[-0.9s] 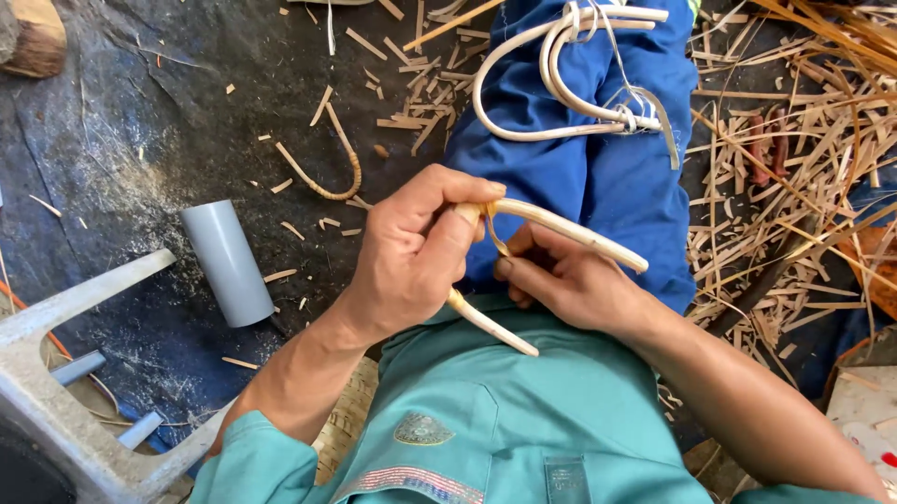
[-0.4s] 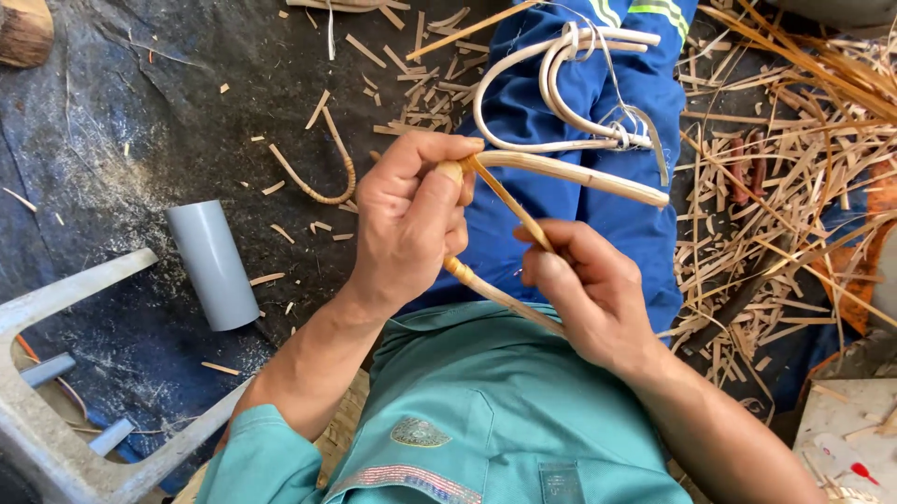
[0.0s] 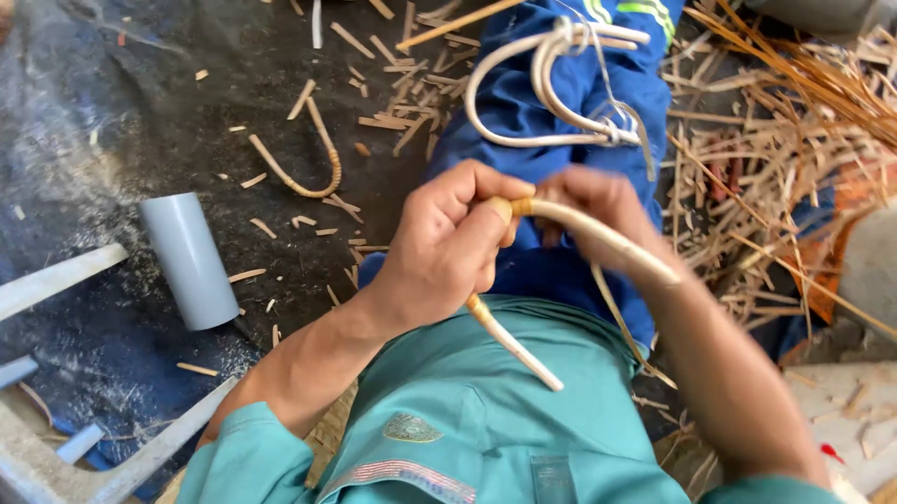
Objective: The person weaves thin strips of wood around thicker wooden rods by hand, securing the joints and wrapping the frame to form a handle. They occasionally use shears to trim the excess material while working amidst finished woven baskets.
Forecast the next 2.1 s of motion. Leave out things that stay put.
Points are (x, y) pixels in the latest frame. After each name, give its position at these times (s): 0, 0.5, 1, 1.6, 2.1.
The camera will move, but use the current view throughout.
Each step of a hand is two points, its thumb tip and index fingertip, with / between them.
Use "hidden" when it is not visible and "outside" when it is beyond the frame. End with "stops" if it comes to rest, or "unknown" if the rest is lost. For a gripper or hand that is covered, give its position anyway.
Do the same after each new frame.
U-shaped rattan handle rod: (541, 209) (516, 217) (513, 232) (539, 193) (525, 166)
thin yellowish wrapping strip: (611, 301) (506, 248) (507, 247) (522, 237) (524, 196)
left hand: (496, 202)/(518, 195) (473, 213)/(495, 205) (480, 229)/(491, 227) (507, 202)/(529, 188) (481, 178)/(500, 159)
right hand: (542, 195)/(534, 204) (526, 303)/(516, 279) (513, 254)/(509, 242) (551, 291)/(542, 264) (544, 231)/(538, 217)

